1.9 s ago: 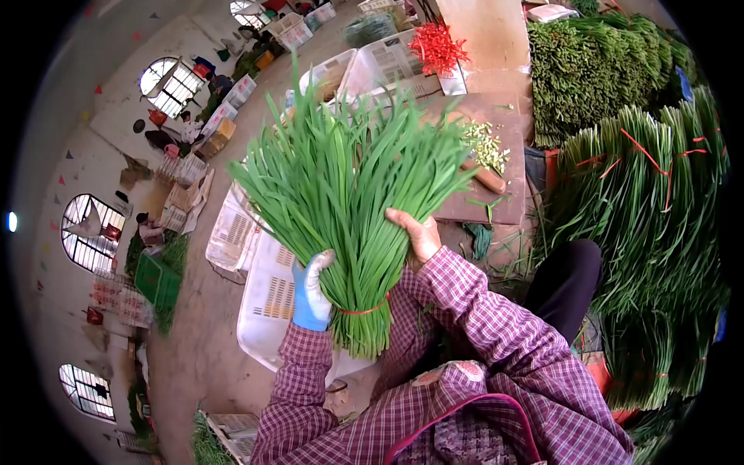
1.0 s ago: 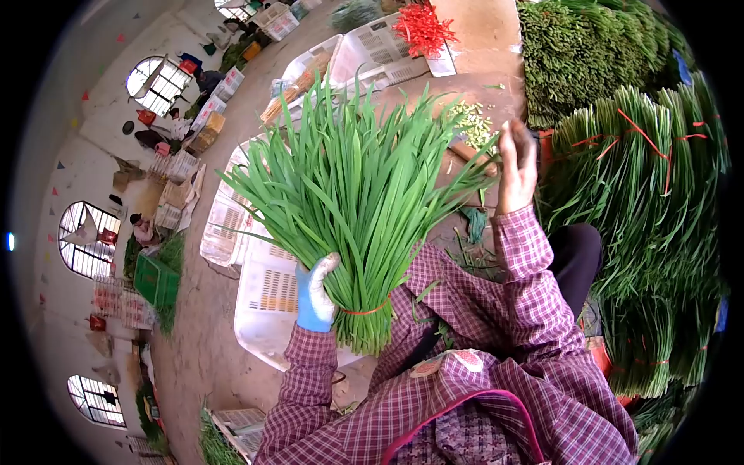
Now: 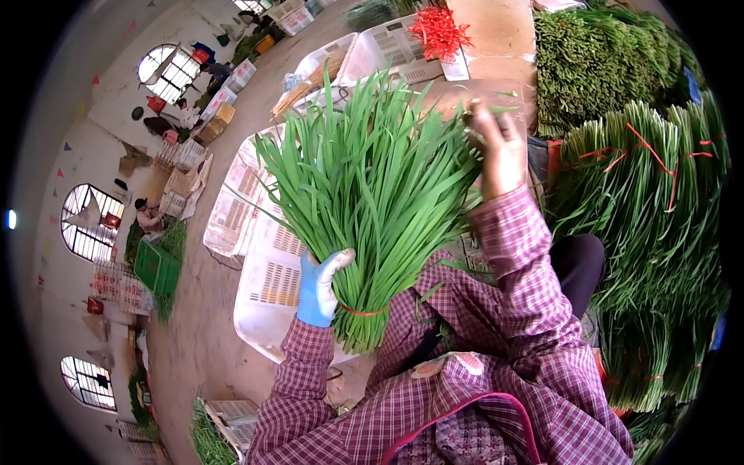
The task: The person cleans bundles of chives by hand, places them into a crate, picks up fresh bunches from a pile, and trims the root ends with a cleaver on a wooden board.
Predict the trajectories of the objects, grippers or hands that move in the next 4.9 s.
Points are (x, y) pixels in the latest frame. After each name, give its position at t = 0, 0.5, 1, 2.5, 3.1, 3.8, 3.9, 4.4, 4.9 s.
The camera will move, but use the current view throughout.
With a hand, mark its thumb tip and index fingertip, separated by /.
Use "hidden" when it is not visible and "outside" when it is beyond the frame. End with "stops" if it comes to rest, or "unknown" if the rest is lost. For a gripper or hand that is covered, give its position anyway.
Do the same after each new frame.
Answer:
chive bundle with red tie: (363, 209) (352, 200) hidden hidden hidden (340, 191) (341, 199) (388, 194) (409, 170)
left hand: (336, 257)/(331, 241) (331, 219)/(340, 205) (339, 233)/(338, 204) (417, 190)/(415, 181) (338, 150)/(327, 137) (327, 219)/(344, 204) (321, 219)/(347, 205) (358, 208)/(379, 191) (356, 226)/(349, 187)
right hand: (480, 108)/(475, 101) (399, 282)/(410, 231) unknown

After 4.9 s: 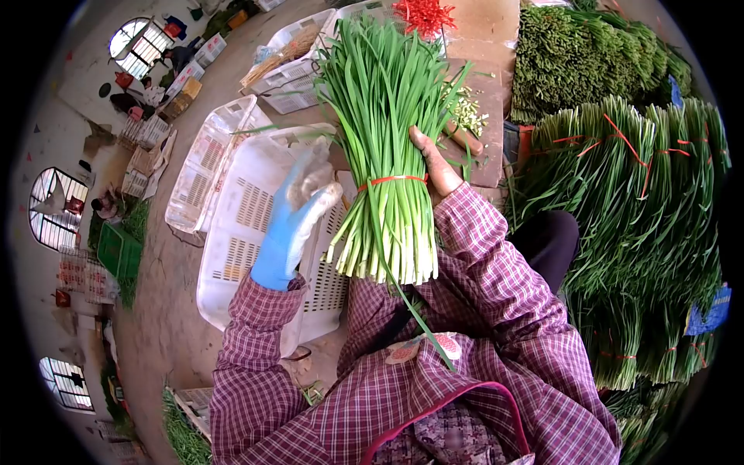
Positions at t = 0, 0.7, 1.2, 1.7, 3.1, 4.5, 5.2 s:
chive bundle with red tie: (387, 134) (386, 161) (384, 161) (306, 142) (290, 268) hidden hidden
chive bundle with red tie: (613, 344) (613, 344) (613, 344) (613, 344) (613, 344) (613, 344) (625, 326)
left hand: (333, 184)/(325, 146) (357, 200)/(362, 187) (296, 195)/(305, 187) (291, 189)/(300, 173) (282, 276)/(270, 269) (354, 180)/(342, 168) (313, 119)/(313, 115)
right hand: (408, 129)/(385, 138) (403, 154)/(379, 162) (403, 174)/(391, 166) (312, 178)/(313, 162) (336, 164)/(337, 166) (617, 334)/(635, 332) (607, 356)/(635, 340)

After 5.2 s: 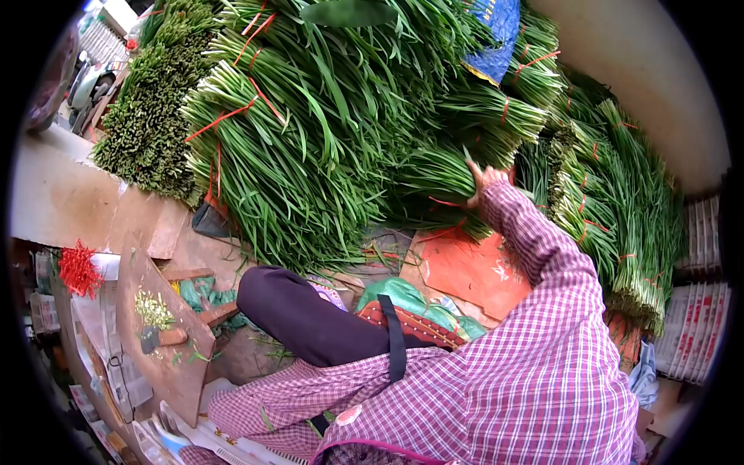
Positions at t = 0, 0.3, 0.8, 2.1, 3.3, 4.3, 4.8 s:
chive bundle with red tie: (442, 174) (456, 233) (126, 345) (225, 435) (234, 438) (233, 428) (234, 429)
left hand: (156, 422)/(153, 416) (157, 370)/(159, 347) (176, 419)/(144, 378) outside/(228, 460) (240, 464)/(234, 457) stops
right hand: (468, 208)/(468, 159) (472, 275)/(469, 254) (223, 441)/(183, 348) (220, 461)/(213, 461) (200, 448)/(186, 441) (145, 383)/(143, 371) (154, 399)/(147, 389)

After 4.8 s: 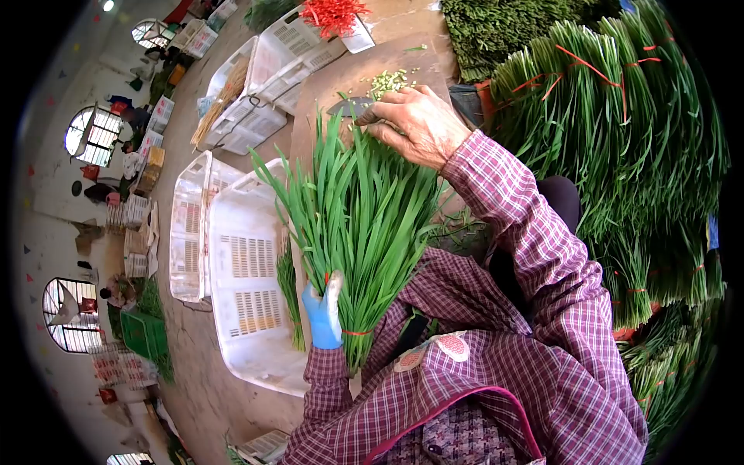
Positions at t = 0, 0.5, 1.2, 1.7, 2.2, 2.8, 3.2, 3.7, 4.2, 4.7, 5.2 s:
chive bundle with red tie: (355, 242) (355, 240) (352, 243) (352, 241) (336, 241) (337, 242) (301, 241) (337, 188) (331, 218) (308, 215) (309, 230)
left hand: (334, 277)/(326, 263) (331, 279)/(328, 268) (322, 286)/(313, 270) (317, 283)/(313, 269) (298, 280)/(306, 262) (293, 282)/(304, 265) (266, 276)/(277, 256) (329, 251)/(295, 210) (298, 281)/(324, 254) (283, 285)/(294, 257) (295, 298)/(301, 277)
right hand: (375, 133)/(373, 120) (367, 146)/(373, 136) (376, 147)/(376, 128) (395, 88)/(394, 90) (392, 183)/(393, 173) (443, 128)/(438, 141) (399, 251)/(401, 260) (332, 275)/(331, 231) (364, 272)/(339, 268) (357, 298)/(353, 274) (346, 275)/(342, 255)

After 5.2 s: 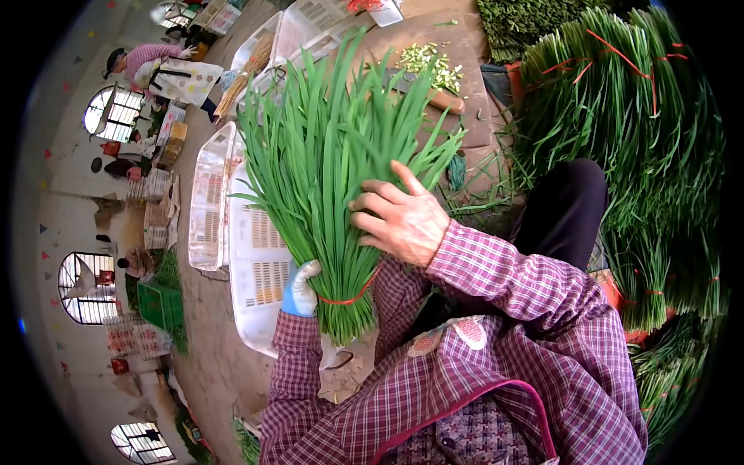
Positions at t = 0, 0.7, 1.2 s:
chive bundle with red tie: (331, 198) (342, 212) (344, 215)
left hand: (312, 266)/(320, 246) (320, 283)/(328, 262) (316, 283)/(326, 266)
right hand: (367, 243)/(363, 221) (400, 251)/(398, 241) (401, 250)/(392, 238)

